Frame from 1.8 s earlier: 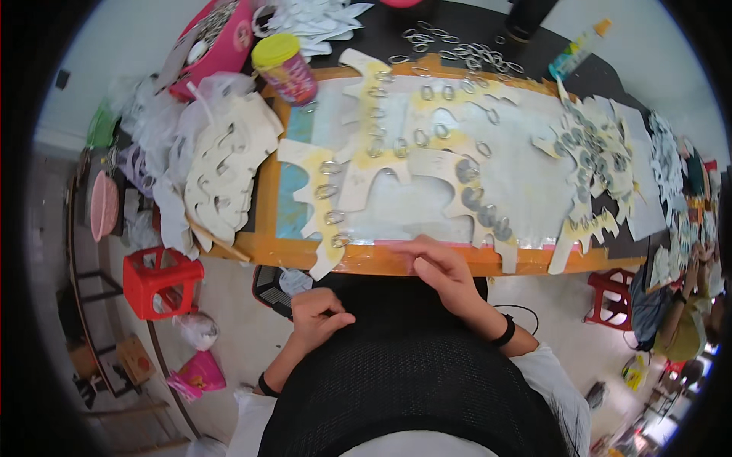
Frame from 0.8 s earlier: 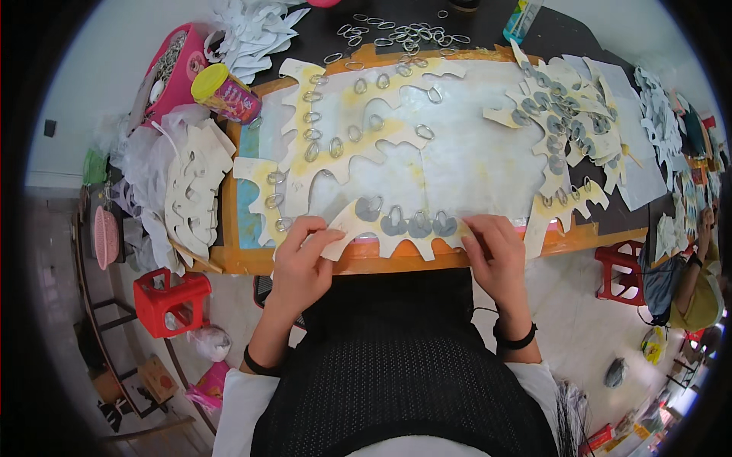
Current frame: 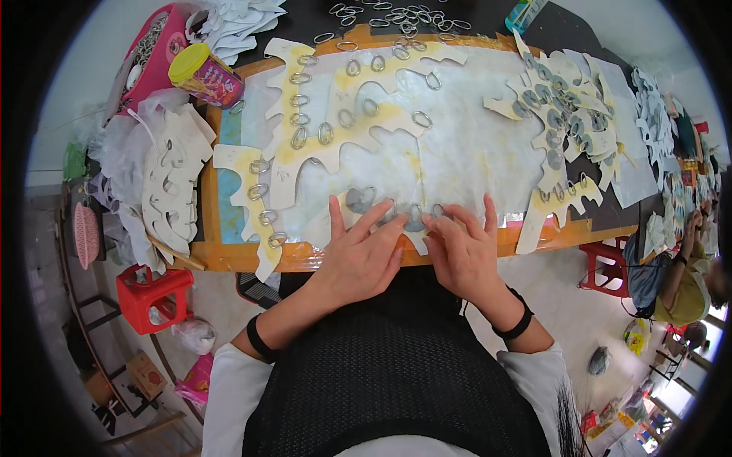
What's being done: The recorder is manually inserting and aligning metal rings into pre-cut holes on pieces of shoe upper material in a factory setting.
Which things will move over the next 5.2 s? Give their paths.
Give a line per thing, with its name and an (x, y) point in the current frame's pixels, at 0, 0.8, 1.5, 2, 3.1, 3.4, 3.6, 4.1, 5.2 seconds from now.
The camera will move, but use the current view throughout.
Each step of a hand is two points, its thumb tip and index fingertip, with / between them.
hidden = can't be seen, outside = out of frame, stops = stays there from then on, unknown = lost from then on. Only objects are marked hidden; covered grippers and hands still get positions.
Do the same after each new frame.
cream shoe upper piece with grey tabs and rings: (400, 221) (405, 219) (404, 219) (397, 220) (403, 220) (409, 218) (406, 221) (398, 214) (363, 287)
left hand: (399, 247)/(408, 217) (400, 257)/(411, 227) (398, 258)/(410, 232) (404, 258)/(413, 240) (416, 254)/(423, 228) (415, 253)/(425, 226) (401, 258)/(413, 232) (361, 202)/(350, 178) (346, 224)/(364, 217)
right hand: (435, 236)/(434, 216) (429, 242)/(430, 216) (430, 239)/(430, 206) (469, 229)/(478, 200) (447, 242)/(446, 225) (460, 213)/(469, 195) (447, 223)/(456, 213) (456, 208)/(470, 184) (387, 297)/(400, 293)

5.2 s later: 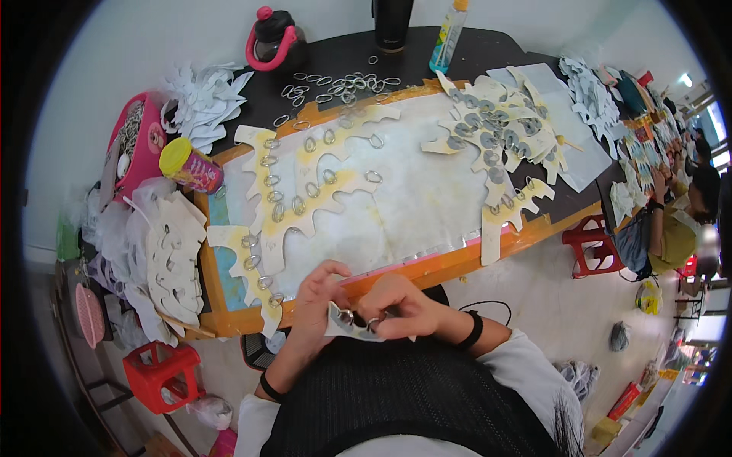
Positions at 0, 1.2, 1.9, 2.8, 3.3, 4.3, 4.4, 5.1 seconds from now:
cream shoe upper piece with grey tabs and rings: (355, 324) (487, 111) stops
cream shoe upper piece with metal rings: (300, 210) (300, 210) (300, 210) (306, 209) (322, 210) (312, 257) stops
left hand: (331, 278)/(346, 270) (362, 268)/(373, 267) (359, 262)/(371, 257) unknown
right hand: (378, 330)/(390, 326) (488, 151)/(495, 123) (371, 208)/(378, 184) (378, 218)/(381, 188) (376, 244)/(381, 226) (368, 265)/(364, 260) stops

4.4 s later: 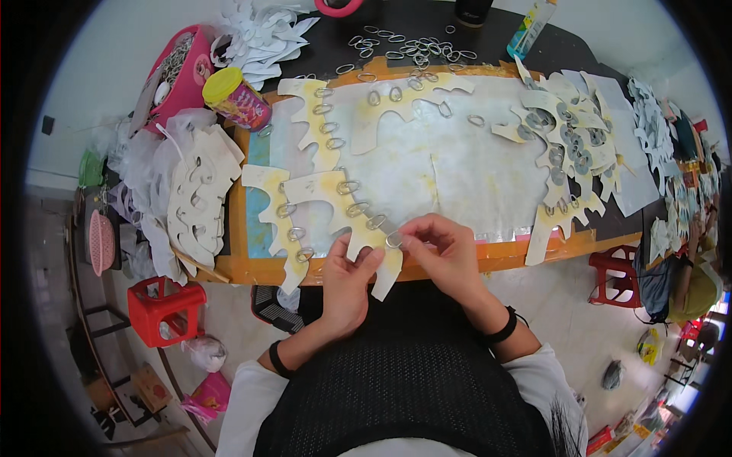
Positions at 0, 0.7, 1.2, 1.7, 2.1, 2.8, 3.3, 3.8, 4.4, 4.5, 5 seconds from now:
cream shoe upper piece with metal rings: (350, 214) (352, 213) (353, 218) (352, 218) (353, 217) (442, 202) (464, 193) (469, 191) (479, 174) stops
cream shoe upper piece with metal rings: (398, 98) (398, 98) (398, 98) (398, 98) (398, 98) (398, 98) (398, 98) (400, 103) (351, 211) (347, 222) (358, 235)
oval metal ring: hidden hidden hidden hidden hidden hidden hidden hidden (382, 166) (377, 177) (407, 198)
left hand: (382, 249)/(370, 228) (382, 254)/(372, 232) (382, 259)/(371, 234) (381, 258)/(368, 232) (385, 258)/(373, 230) (393, 270)/(401, 254) (380, 185)/(373, 157) (375, 143)/(376, 132) (318, 241)/(317, 228) (321, 251)/(319, 241) (340, 246)/(326, 229)
right hand: (409, 233)/(406, 227) (405, 234)/(401, 230) (413, 252)/(409, 248) (408, 248)/(409, 226) (407, 262)/(417, 236) (511, 199)/(515, 192) (533, 184)/(535, 175) (433, 242)/(430, 222) (449, 199)/(454, 177) (447, 192)/(451, 173) (453, 214)/(457, 195)

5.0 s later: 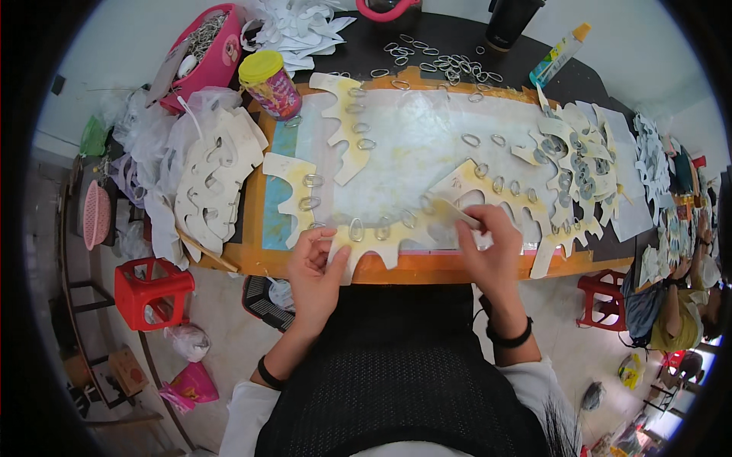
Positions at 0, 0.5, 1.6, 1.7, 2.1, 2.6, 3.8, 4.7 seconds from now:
cream shoe upper piece with metal rings: (384, 235) (424, 252) (416, 255) (416, 255) (408, 256) (400, 259) stops
oval metal ring: (427, 205) hidden (460, 226) stops
left hand: (350, 246)/(338, 227) (381, 258)/(368, 234) (382, 261)/(370, 235) (382, 261)/(370, 236) (387, 277)/(372, 236) (385, 257)/(385, 222) (388, 262)/(394, 258) (386, 265)/(393, 257)
right hand: (465, 225)/(471, 207) (440, 244)/(442, 229) (404, 243)/(406, 237) (403, 245)/(403, 238) (402, 252)/(403, 244) (404, 253)/(404, 252) (424, 273)/(414, 257) (420, 270)/(409, 255)

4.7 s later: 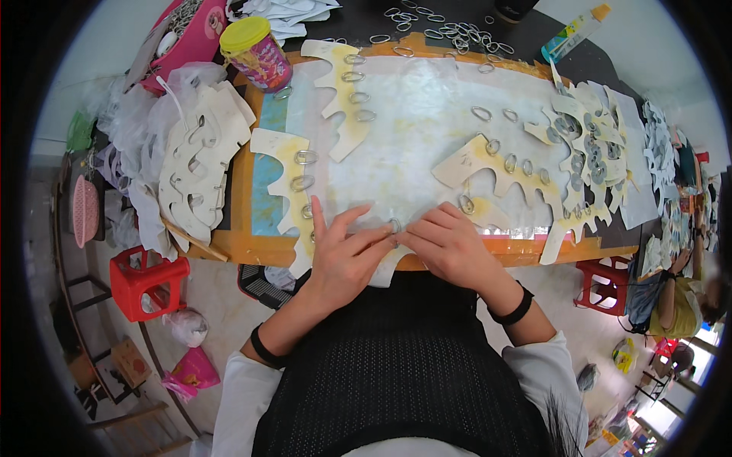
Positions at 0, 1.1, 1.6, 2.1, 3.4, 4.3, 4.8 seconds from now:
cream shoe upper piece with metal rings: (403, 248) (408, 250) (402, 248) (400, 245) (401, 247) (401, 246) (399, 274)
left hand: (385, 246)/(392, 237) (388, 246)/(396, 238) (371, 245)/(373, 245) (374, 249)/(383, 238) (373, 265)/(384, 248) (391, 239)/(385, 229) (384, 241)/(401, 248)
right hand: (421, 251)/(410, 235) (408, 260)/(412, 233) (409, 258)/(410, 230) (403, 258)/(401, 239) (402, 261)/(406, 251) (411, 242)/(409, 224) (415, 262)/(415, 260)

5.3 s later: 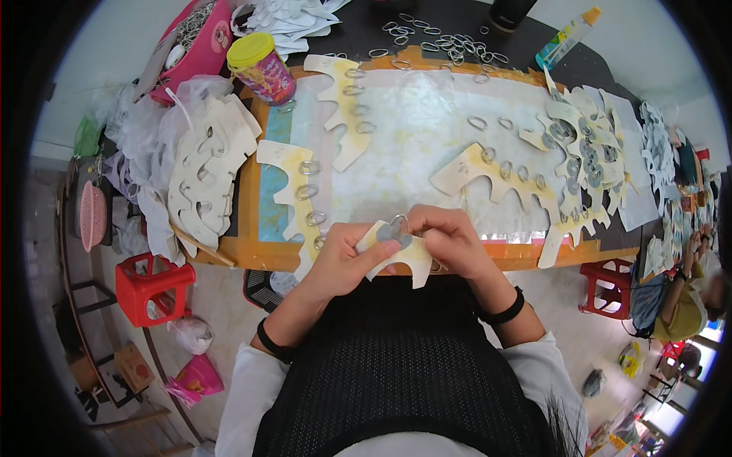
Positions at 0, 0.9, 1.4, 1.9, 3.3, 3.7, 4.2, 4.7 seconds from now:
cream shoe upper piece with metal rings: (406, 251) (375, 220) (368, 211) (374, 216) (410, 248) (416, 244) stops
oval metal ring: hidden (424, 268) (434, 271) (473, 241) hidden hidden hidden hidden
left hand: (398, 240)/(403, 244) (366, 217)/(355, 187) (352, 203)/(341, 185) (359, 205)/(348, 187) (355, 242)/(333, 200) (413, 243)/(418, 206) (414, 242)/(421, 205) (411, 241)/(418, 219)
right hand: (415, 235)/(410, 236) (428, 219)/(430, 206) (431, 275)/(433, 257) (479, 245)/(472, 228) (434, 240)/(433, 234) stops

